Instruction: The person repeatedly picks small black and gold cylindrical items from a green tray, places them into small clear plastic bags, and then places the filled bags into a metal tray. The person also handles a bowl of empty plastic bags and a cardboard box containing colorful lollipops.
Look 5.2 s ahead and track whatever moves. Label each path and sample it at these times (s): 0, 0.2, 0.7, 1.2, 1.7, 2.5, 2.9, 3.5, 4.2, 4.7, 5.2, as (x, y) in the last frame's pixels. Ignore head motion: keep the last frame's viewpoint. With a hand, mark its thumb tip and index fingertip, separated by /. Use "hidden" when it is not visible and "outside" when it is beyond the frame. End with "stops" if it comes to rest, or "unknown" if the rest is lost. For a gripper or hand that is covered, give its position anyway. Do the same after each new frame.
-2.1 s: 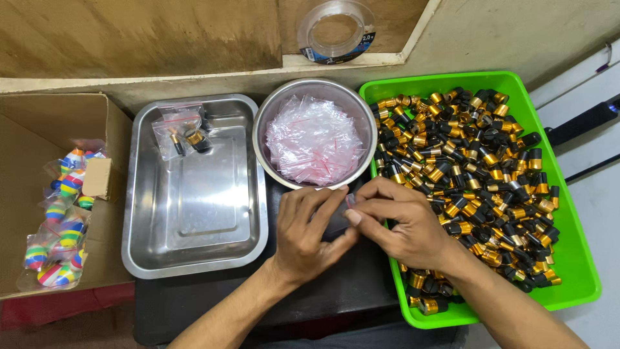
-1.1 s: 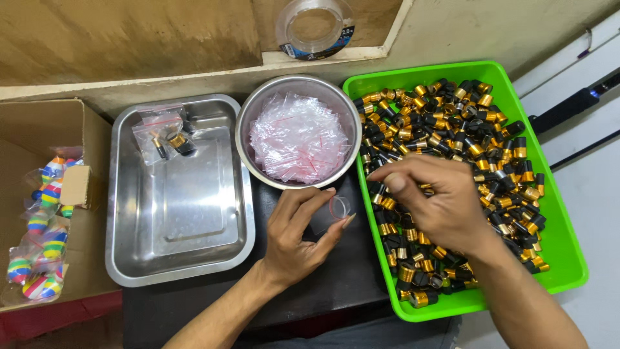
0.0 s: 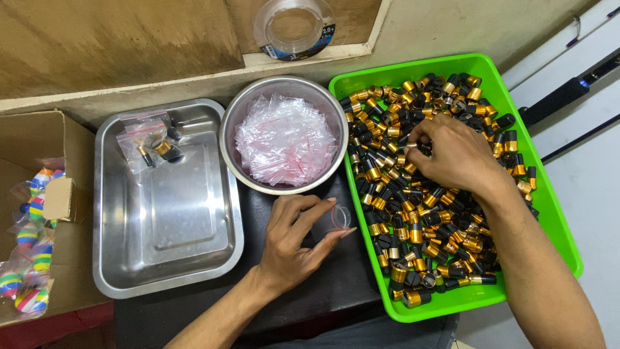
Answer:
small clear zip bag: (339, 217) (339, 217) (337, 214) (330, 217) (330, 221) (330, 218) (328, 216) (331, 214) (331, 219) (330, 218) (325, 218)
slim black and gold cap: hidden hidden (399, 140) (343, 194) (331, 208) (331, 221) (329, 220) (330, 216) (331, 220) (331, 219) (326, 220)
left hand: (347, 230)/(333, 201) (346, 229)/(332, 202) (344, 229)/(331, 199) (331, 228)/(337, 205) (321, 215)/(343, 220) (332, 222)/(345, 214) (336, 219)/(331, 199) (323, 208)/(325, 202) (322, 208)/(328, 205) (321, 207)/(325, 202) (314, 204)/(318, 205)
right hand: (409, 152)/(414, 143) (412, 158)/(417, 150) (405, 151)/(403, 139) (355, 198)/(351, 180) (340, 209)/(325, 194) (338, 214)/(331, 208) (334, 212)/(327, 211) (338, 207)/(331, 197) (341, 209)/(334, 199) (335, 207)/(330, 207) (338, 204)/(338, 209)

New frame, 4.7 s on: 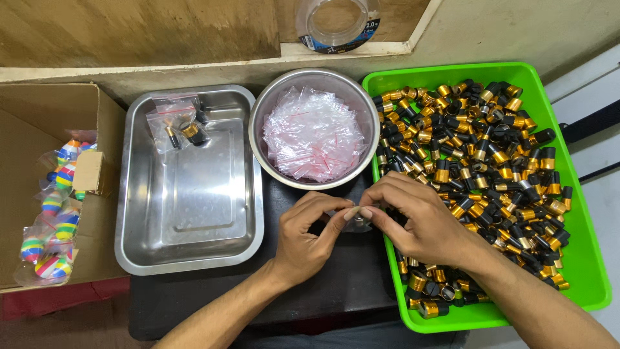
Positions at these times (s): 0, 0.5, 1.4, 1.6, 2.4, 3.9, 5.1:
small clear zip bag: (356, 219) (352, 218) (357, 204) (368, 176) (149, 153) hidden (164, 132)
slim black and gold cap: (357, 220) (353, 221) (357, 206) (370, 178) (153, 157) hidden (169, 139)
left hand: (349, 207)/(354, 202) (343, 203)/(346, 204) (363, 230)/(344, 193) (368, 242)/(351, 236) (369, 271)/(373, 249) (374, 279)/(372, 261) (376, 259)/(350, 256)
right hand: (363, 208)/(358, 208) (366, 205)/(365, 210) (374, 190)/(365, 189) (389, 170)/(385, 163) (167, 139)/(158, 143) (166, 148)/(162, 149) (283, 158)/(322, 146)

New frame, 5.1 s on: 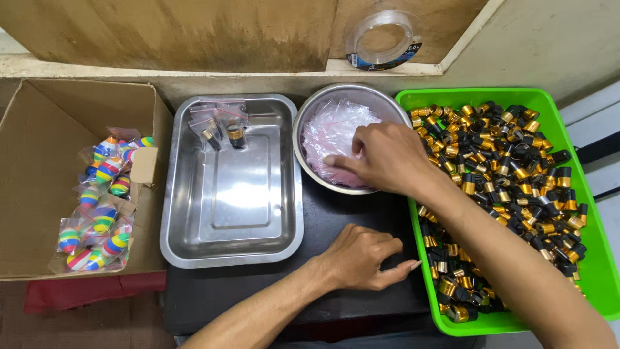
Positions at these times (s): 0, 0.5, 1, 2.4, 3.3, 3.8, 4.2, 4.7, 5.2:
small clear zip bag: hidden hidden (427, 198) (403, 212) (403, 213) (405, 207) (402, 220) (402, 224) (402, 231)
left hand: (413, 262)/(385, 259) (414, 261)/(385, 258) (394, 222)/(401, 236) (389, 207)/(396, 214) (391, 210)/(402, 198) (395, 217)/(401, 193) (411, 237)/(397, 192) (409, 239)/(410, 205) (416, 241)/(419, 214)
right hand: (325, 162)/(358, 154) (340, 162)/(357, 156) (428, 210)/(407, 196) (423, 207)/(421, 200) (421, 217)/(414, 209) (419, 204)/(416, 207) (405, 230)/(396, 221) (408, 244)/(400, 239) (416, 241)/(397, 243)

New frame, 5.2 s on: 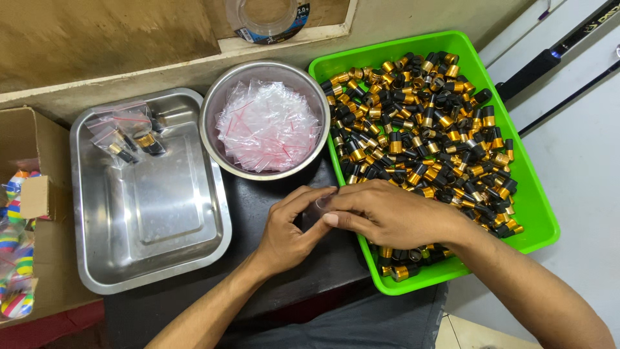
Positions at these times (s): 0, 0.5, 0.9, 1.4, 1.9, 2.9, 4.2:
small clear zip bag: (320, 207) (325, 206) (321, 202) (317, 199) (299, 195) (307, 196) (306, 198)
black and gold cap: hidden hidden hidden (325, 171) (298, 191) (304, 199) (302, 202)
left hand: (336, 214)/(336, 187) (337, 220)/(336, 188) (323, 205)/(330, 210) (305, 196)/(336, 190) (292, 188)/(305, 203) (303, 190)/(302, 180) (296, 189)/(298, 188)
right hand: (328, 216)/(318, 221) (411, 197)/(404, 175) (418, 208)/(412, 188) (330, 180)/(327, 159) (310, 182)/(303, 179) (312, 187)/(306, 188) (310, 187)/(305, 187)

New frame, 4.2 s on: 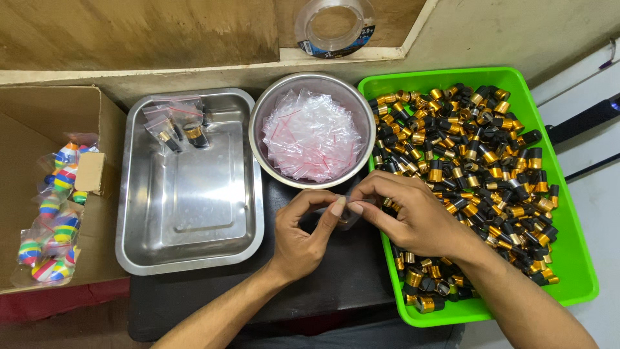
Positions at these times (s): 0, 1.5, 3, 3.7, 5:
small clear zip bag: (347, 213) (339, 216) (215, 110) stops
black and gold cap: (345, 217) (337, 228) (221, 117) stops
left hand: (339, 204)/(341, 202) (334, 201)/(336, 195) (361, 249)/(343, 255) (362, 246)/(340, 255) (335, 210)/(314, 183)
right hand: (354, 203)/(348, 203) (350, 203)/(343, 204) (226, 93)/(223, 99) (305, 139)/(298, 117) (339, 193)/(337, 185)

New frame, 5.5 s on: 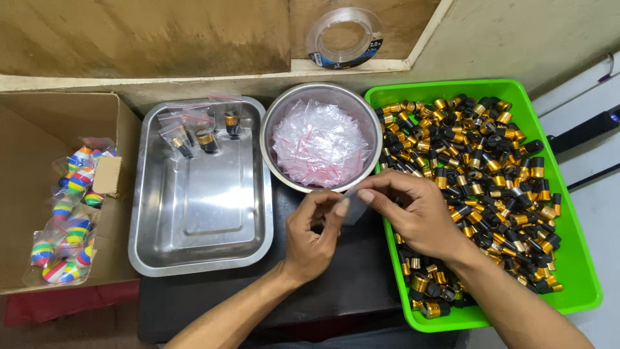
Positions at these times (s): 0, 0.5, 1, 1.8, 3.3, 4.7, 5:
small clear zip bag: (353, 206) (346, 217) (344, 216) (342, 214) (357, 212) (360, 218) (355, 215)
left hand: (343, 205)/(343, 200) (336, 204)/(348, 211) (336, 203)/(349, 205) (339, 202)/(345, 203) (372, 231)/(357, 188) (369, 225)/(364, 194) (366, 222)/(362, 193)
right hand: (362, 191)/(353, 186) (352, 199)/(356, 207) (353, 210)/(351, 200) (356, 209)/(351, 206) (367, 199)/(360, 209) (351, 222)/(353, 217) (389, 189)/(384, 183)

